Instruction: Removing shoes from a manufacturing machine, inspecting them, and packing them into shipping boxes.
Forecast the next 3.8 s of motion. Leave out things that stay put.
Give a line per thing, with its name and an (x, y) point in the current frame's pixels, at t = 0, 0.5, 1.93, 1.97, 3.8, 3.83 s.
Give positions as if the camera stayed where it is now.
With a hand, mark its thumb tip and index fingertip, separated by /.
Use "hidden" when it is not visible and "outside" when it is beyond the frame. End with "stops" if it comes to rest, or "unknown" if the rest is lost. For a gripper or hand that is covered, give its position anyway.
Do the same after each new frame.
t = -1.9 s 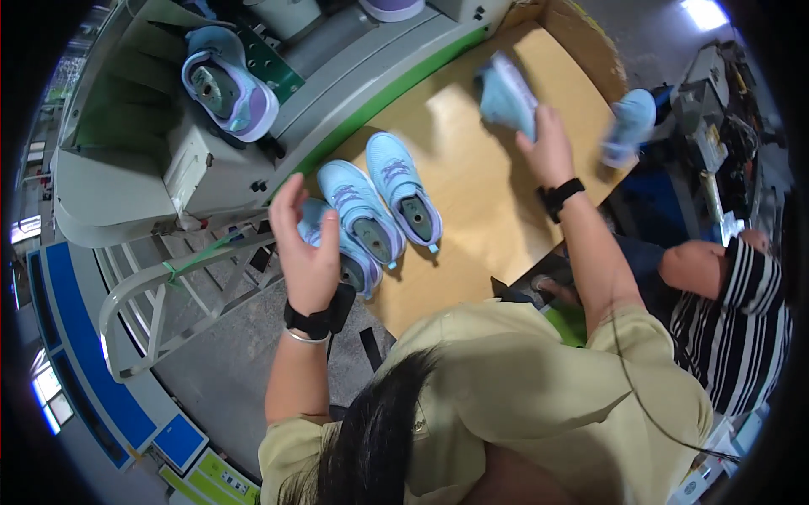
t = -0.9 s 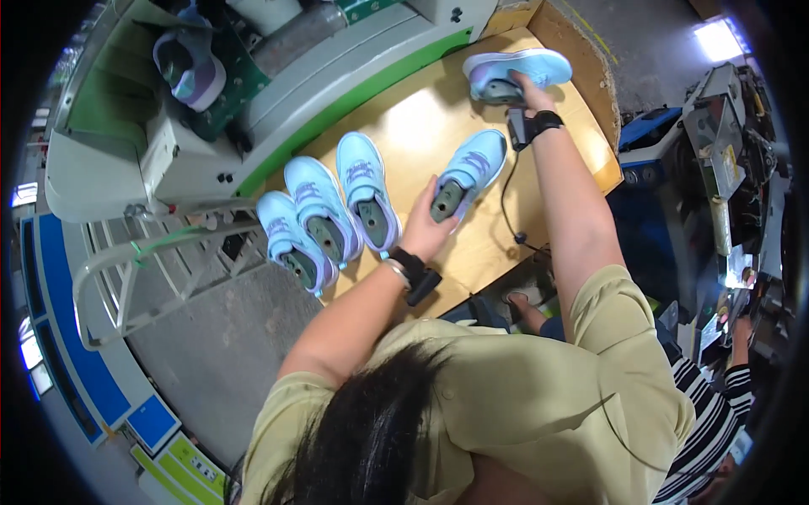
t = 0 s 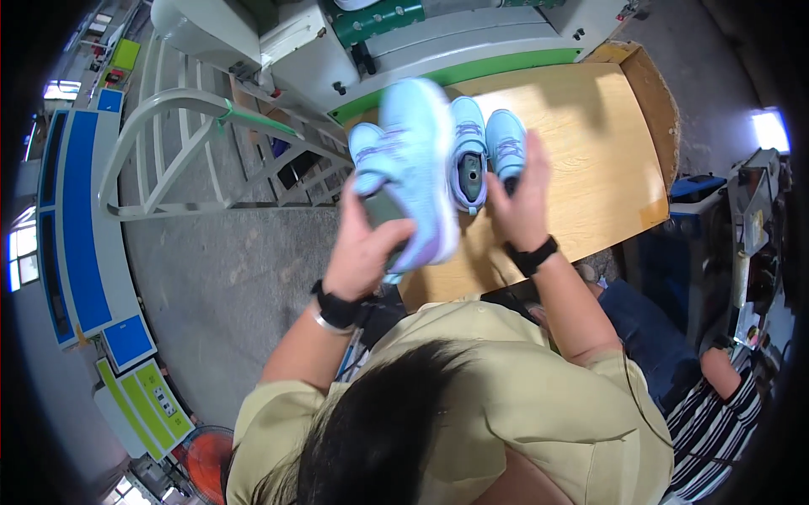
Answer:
light blue and purple sneaker: (426, 149) (424, 148) (467, 146) (471, 144) hidden hidden
light blue and purple sneaker: (412, 170) (336, 205) (401, 163) (406, 161) outside outside
light blue and purple sneaker: (506, 149) (523, 170) stops
left hand: (413, 223)/(385, 168) (324, 245)/(309, 199) (410, 192)/(372, 150) (415, 191)/(376, 149) (435, 94)/(415, 46) (428, 128)/(417, 83)
right hand: (491, 180)/(525, 139) (430, 167)/(459, 129) (474, 186)/(503, 137) (477, 186)/(506, 137) (581, 233)/(602, 220) (586, 227)/(610, 216)

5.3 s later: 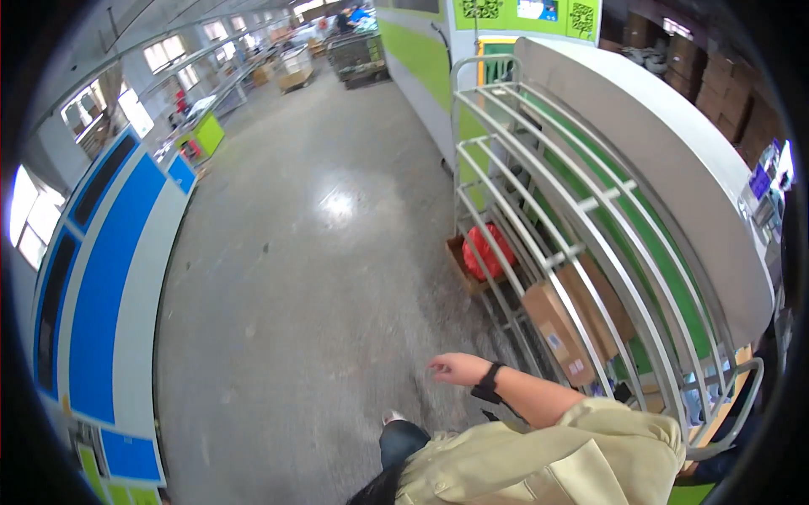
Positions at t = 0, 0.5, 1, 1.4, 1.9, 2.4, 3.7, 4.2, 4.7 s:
left hand: (305, 457)/(307, 450) (285, 214)/(286, 214) (482, 94)/(484, 101) (536, 75)/(541, 84) (534, 63)/(543, 73) (522, 64)/(518, 74) (434, 230)/(437, 231) (483, 378)/(488, 379) (518, 410)/(516, 405)
right hand: (440, 376)/(435, 365) (468, 271)/(472, 270) (469, 251)/(472, 255) (447, 230)/(451, 238) (419, 237)/(419, 245) (386, 231)/(385, 237) (345, 338)/(347, 344) (276, 383)/(278, 379) outside

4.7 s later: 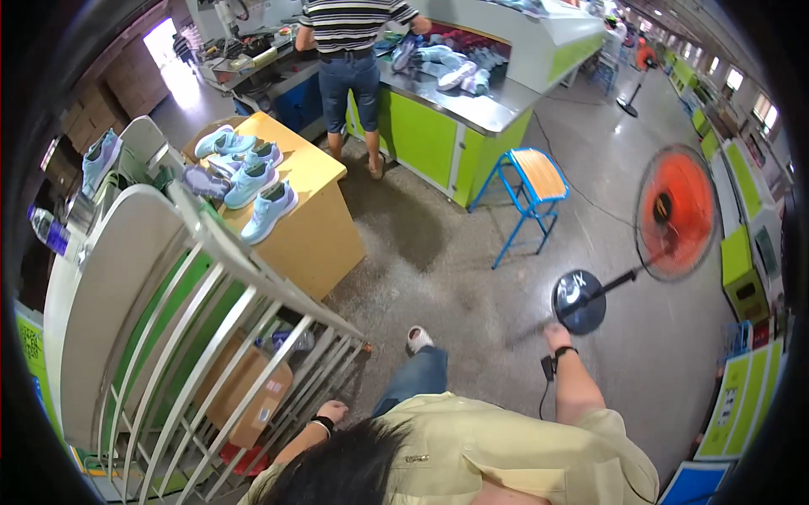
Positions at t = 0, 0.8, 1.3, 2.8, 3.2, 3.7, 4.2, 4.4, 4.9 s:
light blue and purple sneaker: (269, 211) (269, 211) (267, 207) (248, 168) stops
light blue and purple sneaker: (258, 160) (258, 160) (255, 163) (258, 162) (246, 138) (146, 254) (145, 209) stops
light blue and purple sneaker: hidden (228, 167) (228, 167) (228, 167) (228, 167) (228, 167) (228, 167) (228, 167) (245, 168)
light blue and purple sneaker: hidden (241, 143) (241, 143) (267, 133) (272, 134) (154, 157) (146, 189) stops
light blue and purple sneaker: hidden hidden (223, 114) (223, 114) (223, 114) (229, 139) (234, 159) (250, 144) (265, 140)
left hand: (351, 400)/(349, 401) (328, 257)/(321, 267) (280, 204)/(273, 241) (276, 159)/(256, 180) (251, 142)/(239, 160) (146, 248)/(133, 269) (205, 169)/(186, 190) (217, 147)/(196, 157) (253, 162)/(240, 179)
right hand: (554, 343)/(557, 340) (360, 153)/(352, 149) (276, 167)/(263, 162) (264, 138)/(266, 140) (279, 141)/(273, 130) (168, 155)/(152, 151) (239, 154)/(229, 147) (258, 137)/(244, 134) (273, 141)/(263, 128)

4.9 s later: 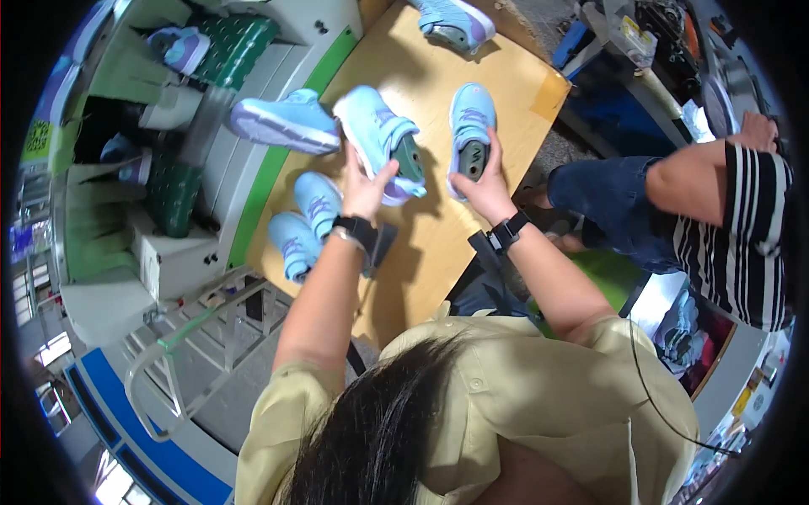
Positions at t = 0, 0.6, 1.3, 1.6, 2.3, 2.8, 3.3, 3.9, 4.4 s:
light blue and purple sneaker: (380, 141) (397, 191) (148, 191) (135, 186) (135, 186) (135, 186) (135, 186) hidden hidden
light blue and purple sneaker: (471, 136) (443, 169) (200, 51) (200, 52) (200, 52) (200, 52) (200, 52) (200, 52) hidden
light blue and purple sneaker: (453, 21) (453, 21) (453, 21) (428, 13) (446, 119) (433, 194) (409, 237) (249, 90) (202, 67)
light blue and purple sneaker: hidden (350, 80) (350, 80) (350, 80) (350, 80) (380, 217) (173, 216) (166, 201) (141, 201)
left hand: (391, 162)/(359, 140) (424, 216)/(377, 193) (141, 189)/(107, 208) (299, 204)/(277, 174) (373, 185)/(372, 179) (381, 233)/(355, 196) (188, 220)/(149, 223) (169, 197)/(144, 213) (167, 211)/(122, 231)
right hand: (457, 175)/(493, 130) (454, 213)/(474, 168) (196, 70)/(207, 29) (432, 50)/(434, 5) (438, 158)/(468, 116) (446, 235)/(455, 185) (437, 269)/(434, 225) (285, 95)/(288, 42) (209, 64)/(215, 22)

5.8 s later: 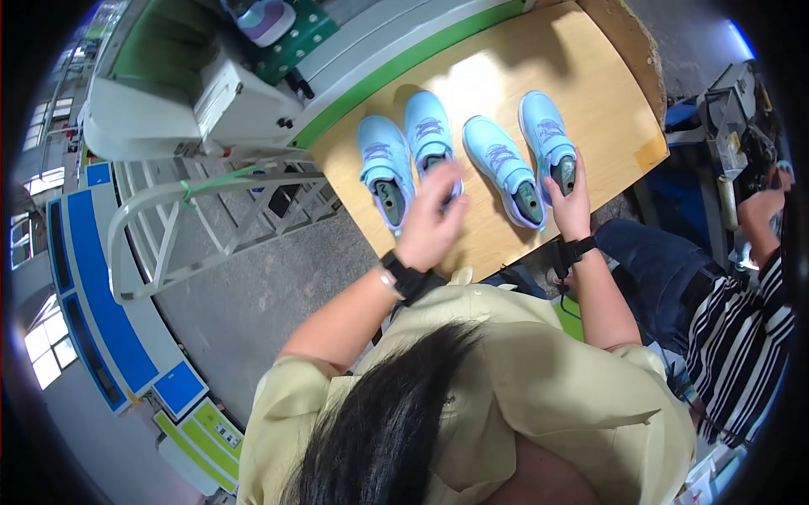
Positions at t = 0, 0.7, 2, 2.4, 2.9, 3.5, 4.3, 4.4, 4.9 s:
light blue and purple sneaker: (384, 170) (384, 170) (384, 170) (384, 170) (367, 198) (378, 200) stops
light blue and purple sneaker: (431, 136) (427, 146) (276, 38) (251, 5) stops
light blue and purple sneaker: (503, 170) (503, 170) outside outside outside stops
light blue and purple sneaker: (549, 141) (519, 159) (519, 159) (519, 159) (519, 159) (519, 159) (403, 160) (398, 161) (487, 70)
light blue and purple sneaker: hidden hidden (644, 111) (644, 111) (644, 111) (529, 133) (295, 90) (285, 87) (278, 34)
left hand: (464, 203)/(453, 167) (448, 177)/(423, 144) (271, 32)/(232, 25) (350, 163)/(324, 124) (386, 211)/(348, 198) (478, 227)/(456, 180) (326, 131)/(268, 85) (318, 121)/(264, 80) (314, 55)/(246, 47)
right hand: (547, 180)/(574, 152) (487, 219)/(519, 176) outside (541, 122)/(565, 85) (428, 170)/(445, 129) (532, 158)/(555, 130) (419, 191)/(421, 148) (422, 193)/(425, 149) (516, 112)/(538, 63)

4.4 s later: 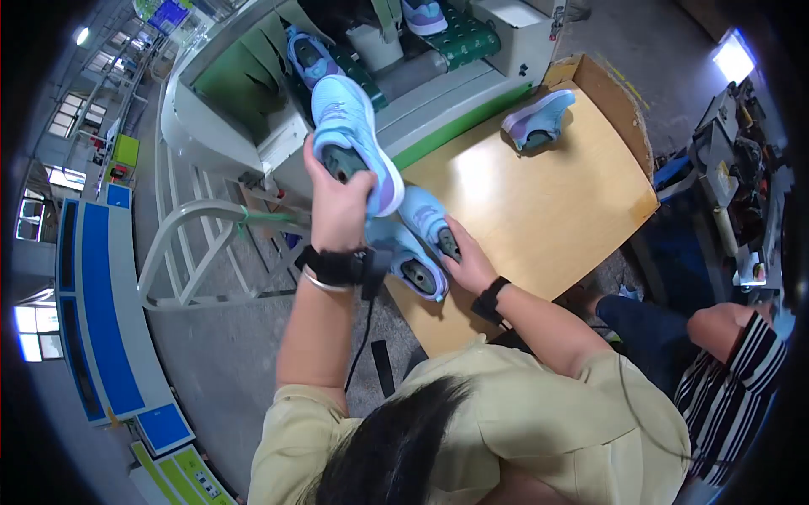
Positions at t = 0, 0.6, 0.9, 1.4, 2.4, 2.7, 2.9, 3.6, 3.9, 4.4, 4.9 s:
light blue and purple sneaker: (430, 225) (506, 143) (448, 30) (433, 19) (433, 19) (433, 19) (433, 19) (433, 19) (433, 19) (433, 19) hidden
light blue and purple sneaker: (354, 143) (347, 100) (346, 91) (344, 71) (344, 71) (344, 71) (344, 71) (344, 71) (344, 71) hidden hidden
light blue and purple sneaker: (538, 120) (538, 120) (538, 120) (538, 120) (538, 120) (538, 120) (538, 120) (444, 220) (489, 245) (477, 50) (452, 38)
light blue and purple sneaker: hidden hidden hidden hidden (635, 178) (620, 174) (609, 174) (338, 160) (341, 119) (334, 92) (325, 88)
left hand: (375, 177)/(329, 137) (368, 124)/(311, 107) (357, 105)/(304, 100) (322, 114)/(297, 104) (418, 267)/(384, 242) (415, 268)/(380, 247) (422, 264)/(385, 237) (363, 210)/(317, 163) (380, 147)/(316, 130) (371, 123)/(309, 111) (363, 103)/(307, 106)
right hand: (446, 258)/(451, 218) (527, 178)/(543, 137) (463, 54)/(471, 14) (521, 69)/(518, 67) (498, 217)/(516, 190) (628, 201)/(651, 183) (609, 202)/(619, 191) (453, 258)/(465, 216) (505, 265)/(516, 230) (486, 58)/(500, 25) (462, 45)/(480, 15)

